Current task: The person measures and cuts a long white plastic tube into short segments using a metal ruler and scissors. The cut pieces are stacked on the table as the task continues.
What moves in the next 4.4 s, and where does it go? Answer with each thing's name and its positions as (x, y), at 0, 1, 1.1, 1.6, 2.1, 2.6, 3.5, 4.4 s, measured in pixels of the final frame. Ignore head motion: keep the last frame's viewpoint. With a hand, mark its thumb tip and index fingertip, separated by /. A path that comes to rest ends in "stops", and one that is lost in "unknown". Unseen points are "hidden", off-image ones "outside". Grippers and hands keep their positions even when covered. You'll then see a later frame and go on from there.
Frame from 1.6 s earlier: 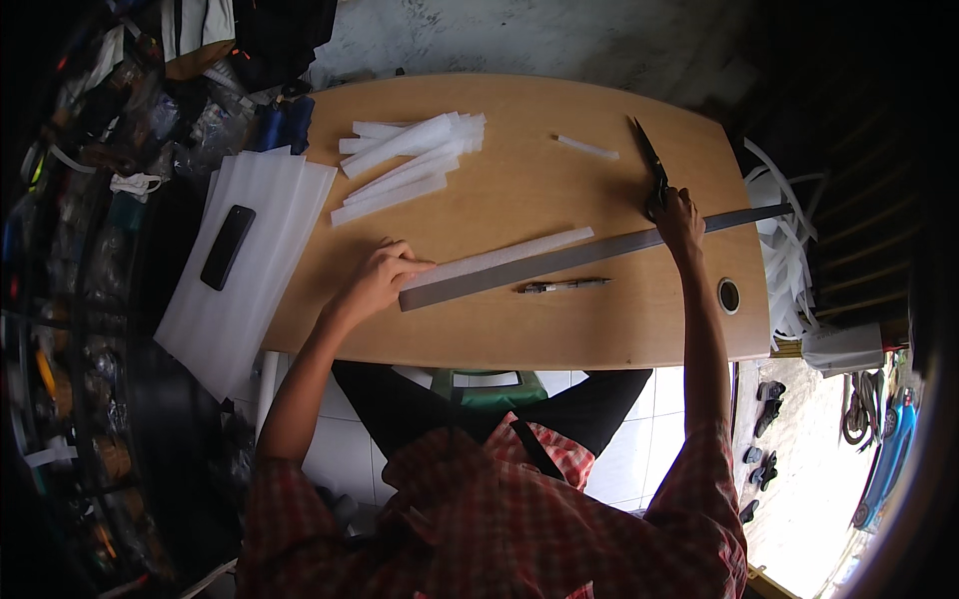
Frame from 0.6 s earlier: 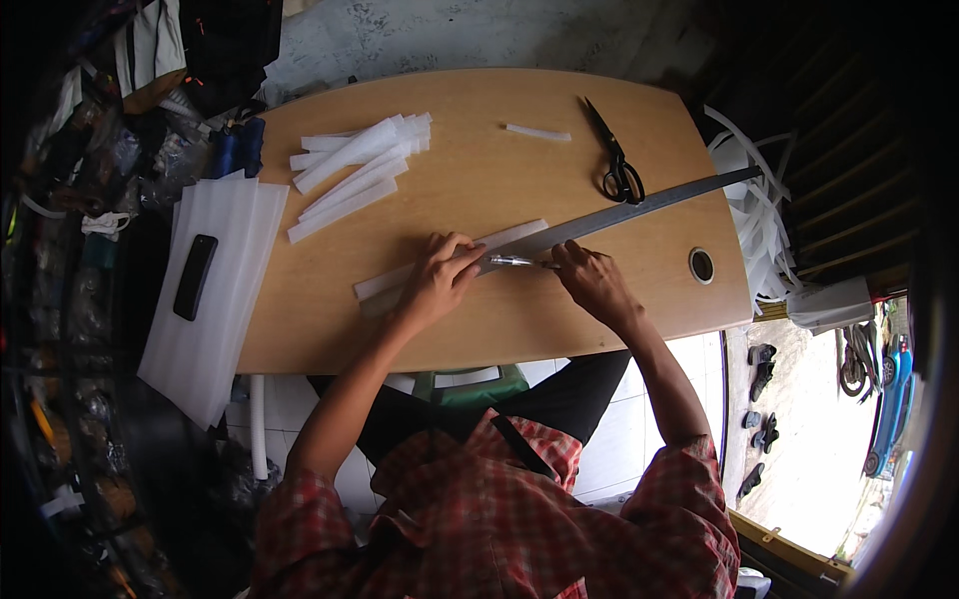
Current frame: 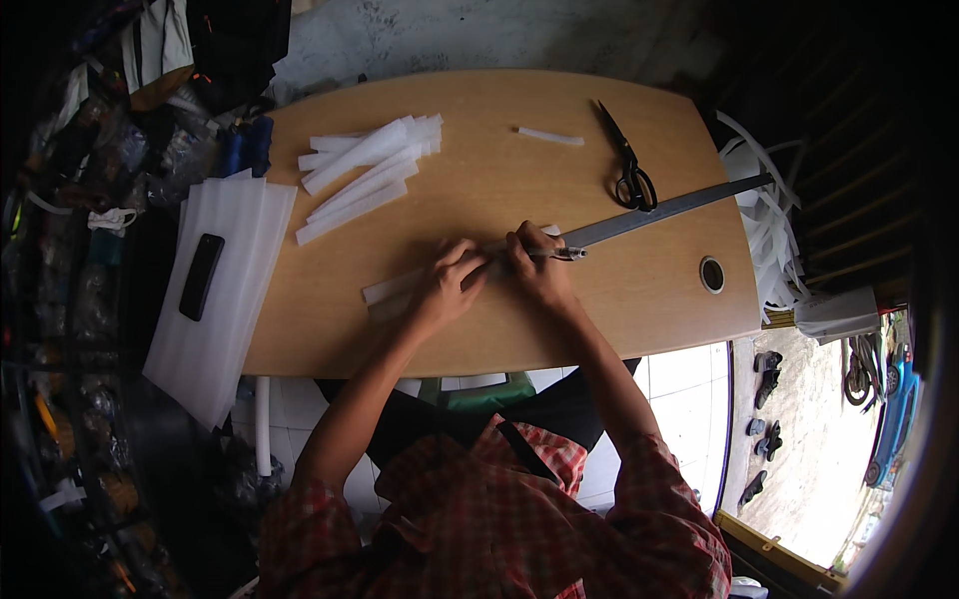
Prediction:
black scissors: (628, 159) (628, 159) (628, 159) (628, 159) (630, 155) (626, 157) (575, 264) (515, 312)
pen: (551, 253) (544, 258) (557, 257) (561, 311) (535, 273) stops
short white plastic strip: (462, 261) (464, 263) (464, 260) (463, 260) (463, 253) (464, 235) (454, 219) (466, 240)
left hand: (483, 275)/(487, 258) (483, 276)/(485, 262) (484, 275)/(485, 260) (478, 268)/(490, 258) (477, 253)/(476, 240) (459, 244)/(449, 250) (443, 225)/(441, 239) (475, 243)/(469, 249)
right hand: (508, 237)/(518, 247) (507, 247)/(519, 254) (513, 241)/(523, 248) (579, 282)/(571, 270) (616, 201)/(619, 190) (623, 180)/(637, 172) (626, 359)/(561, 328) (540, 418)/(526, 378)

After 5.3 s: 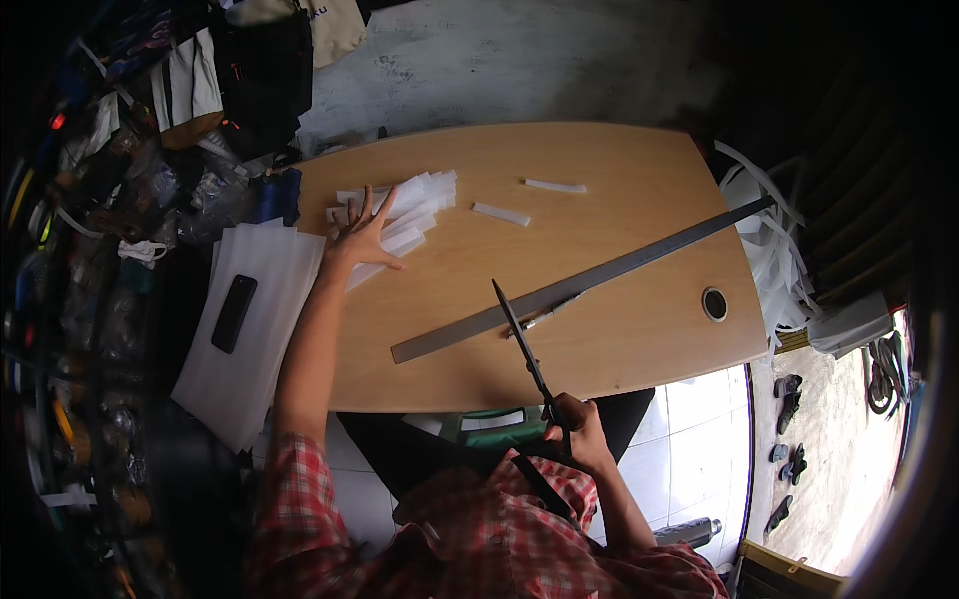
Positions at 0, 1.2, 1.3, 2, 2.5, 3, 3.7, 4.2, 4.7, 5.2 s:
black scissors: (532, 364) (597, 226) (615, 210) (619, 188) stops
bunch of cut white strips: (393, 219) (400, 199) (394, 199) (387, 206) stops
long white plastic strip: hidden hidden hidden hidden hidden hidden hidden (808, 230) (809, 194) (742, 226)
left hand: (394, 270)/(394, 187) (390, 236)/(385, 179) (382, 234)/(375, 180) (528, 328)/(530, 302) (678, 354)/(687, 344) (719, 362)/(727, 349) (718, 362)/(725, 347) (724, 359)/(727, 352) (754, 242)/(746, 210) (715, 233)/(714, 239)
right hand: (542, 436)/(549, 420) (589, 261)/(614, 282) (601, 244)/(627, 256) (612, 217)/(618, 213) (747, 280)/(747, 285) (736, 294)/(734, 291) (737, 284)/(735, 287) (809, 229)/(805, 224) (809, 210)/(794, 198) (739, 239)/(718, 238)

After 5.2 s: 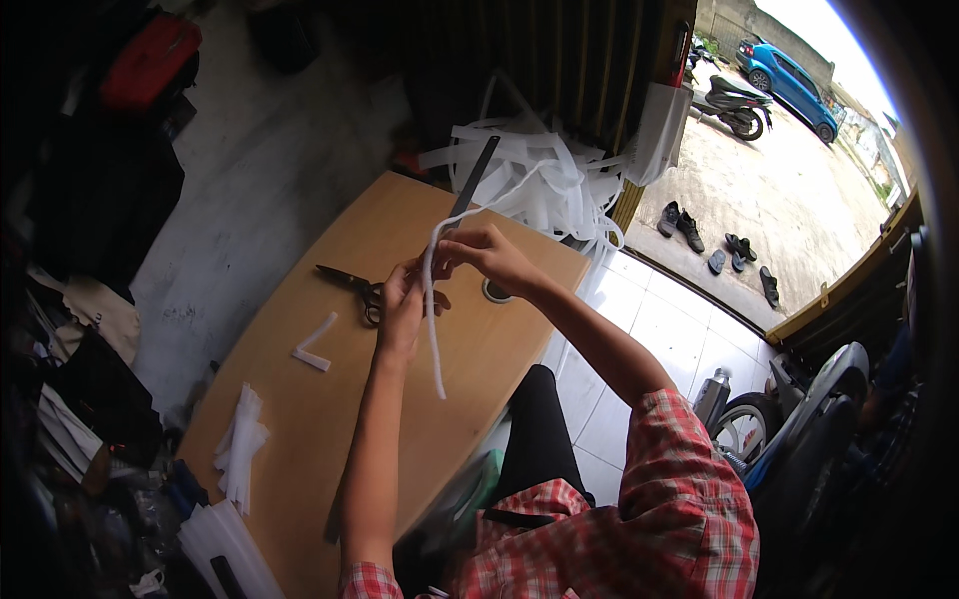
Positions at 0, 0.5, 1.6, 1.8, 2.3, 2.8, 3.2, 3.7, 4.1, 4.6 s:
long white plastic strip: (439, 228) (443, 286) (356, 411) (351, 423) (368, 426) (359, 416) (337, 423) (335, 423) (333, 426) (295, 433)
wide white plastic strip: hidden hidden hidden hidden hidden (510, 192) (513, 169) (415, 162) (385, 218) (381, 224)
left hand: (421, 262)/(431, 261) (433, 323)/(440, 324) (257, 544)/(272, 546) (245, 565)/(258, 565) (246, 595)/(241, 591) outside outside outside outside outside
right hand: (442, 245)/(431, 259) (483, 239)/(470, 262) (464, 246)/(450, 244) (475, 268)/(455, 267) (502, 233)/(491, 208) (538, 190)/(538, 189) (564, 123)/(566, 120) (471, 154)/(477, 158) (451, 233)/(437, 219) (485, 241)/(476, 240)

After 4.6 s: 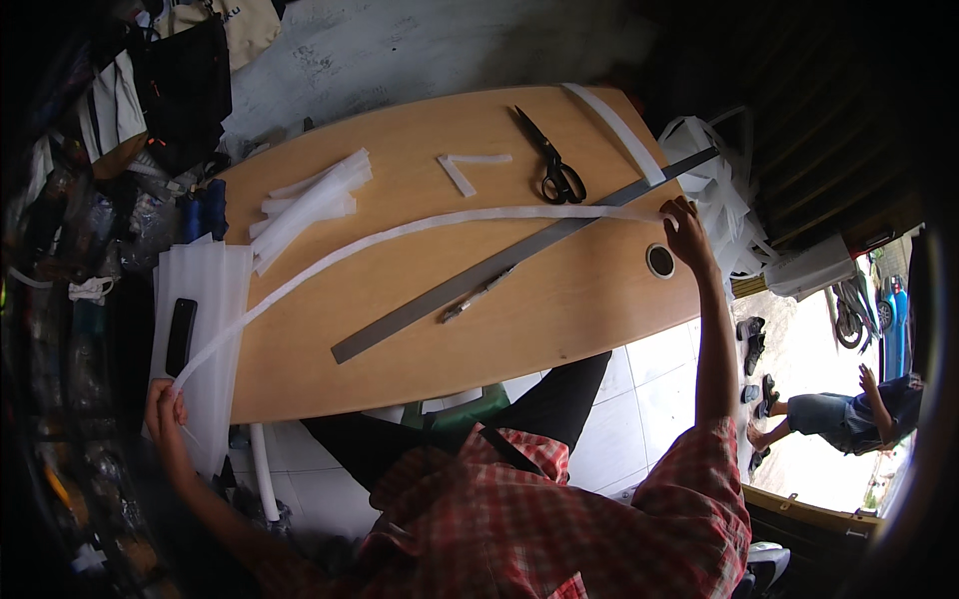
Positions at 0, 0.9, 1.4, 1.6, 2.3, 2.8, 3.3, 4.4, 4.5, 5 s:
pen: (478, 294) (478, 294) (478, 294) (478, 294) (478, 294) (479, 301) (513, 278) (495, 284) (491, 285) (507, 312)
long white plastic strip: (412, 228) (482, 216) (488, 231) (490, 232) (511, 226) (514, 218) (515, 213) (507, 223) stops
left hand: (169, 381)/(178, 396) (383, 295)/(381, 296) (352, 325)/(353, 320) (343, 335)/(345, 328) (433, 304)/(439, 283) (436, 297)/(442, 285) (436, 299)/(438, 285) (434, 301)/(435, 290) (436, 302)/(435, 291) (440, 293)/(437, 281)
right hand: (671, 219)/(667, 211) (498, 244)/(481, 222) (497, 250)/(488, 245) (493, 253)/(488, 246) (490, 249)/(489, 243) (518, 293)/(499, 284) (473, 252)/(479, 276) (456, 274)/(461, 277) (454, 272)/(462, 277) (535, 282)/(524, 271)

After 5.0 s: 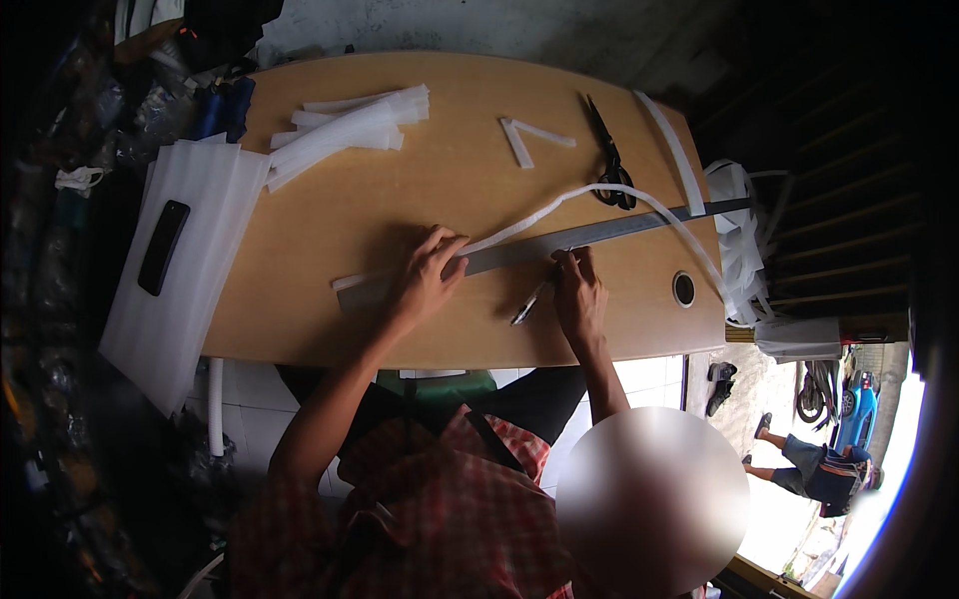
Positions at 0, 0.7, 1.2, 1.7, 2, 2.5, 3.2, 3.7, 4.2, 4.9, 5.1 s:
black scissors: (611, 154) (611, 154) (616, 146) (616, 130) (620, 142) (541, 315) (504, 329) (504, 326) (513, 319) (543, 300) (534, 296)
long white plastic strip: (551, 207) (567, 199) (565, 202) (557, 205) (559, 198) (555, 200) (565, 209) (630, 203) (630, 203) (611, 238) (585, 250)
short white plastic segment: hidden hidden hidden hidden hidden hidden hidden (402, 280) (300, 109) hidden hidden
left hand: (464, 259)/(465, 246) (472, 248)/(468, 246) (461, 243)/(464, 243) (450, 236)/(457, 242) (459, 240)/(461, 245) (461, 243)/(460, 246) (466, 252)/(465, 262) (466, 256)/(462, 264) (365, 109)/(365, 102) (435, 225)/(437, 222) (400, 247)/(401, 243)
right hand: (562, 272)/(554, 258) (618, 168)/(629, 161) (624, 166)/(630, 152) (623, 118)/(618, 139) (646, 144)/(614, 156) (548, 428)/(533, 336) (503, 413)/(508, 357) (504, 400)/(509, 352) (533, 399)/(513, 355) (543, 360)/(541, 328) (536, 343)/(540, 322)

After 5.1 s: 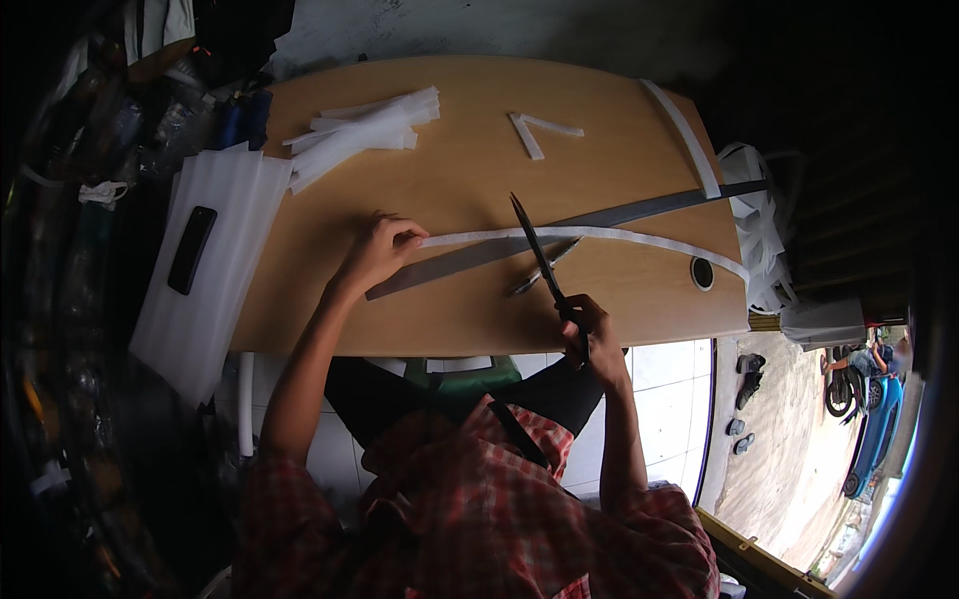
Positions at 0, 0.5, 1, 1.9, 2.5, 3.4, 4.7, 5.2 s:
black scissors: (550, 279) (547, 280) (545, 275) (574, 210) (572, 173) (565, 162) stops
pen: (544, 267) (544, 267) (544, 267) (544, 267) (544, 267) (544, 267) (587, 255) (554, 234)
long white plastic strip: (596, 232) (559, 224) (552, 225) (560, 228) (576, 226) (568, 223) (576, 219) (568, 220)
left hand: (421, 241)/(421, 238) (385, 262)/(388, 257) (375, 272)/(383, 264) (389, 268)/(371, 269) (405, 277)/(415, 262) (435, 271)/(452, 244) (477, 259)/(488, 238) (478, 262)/(485, 242)
right hand: (555, 327)/(560, 308) (558, 333)/(564, 314) (555, 328)/(567, 310) (593, 254)/(597, 212) (598, 204)/(581, 166) (516, 253)/(504, 237) (533, 232)/(538, 234) (505, 222)/(516, 232)

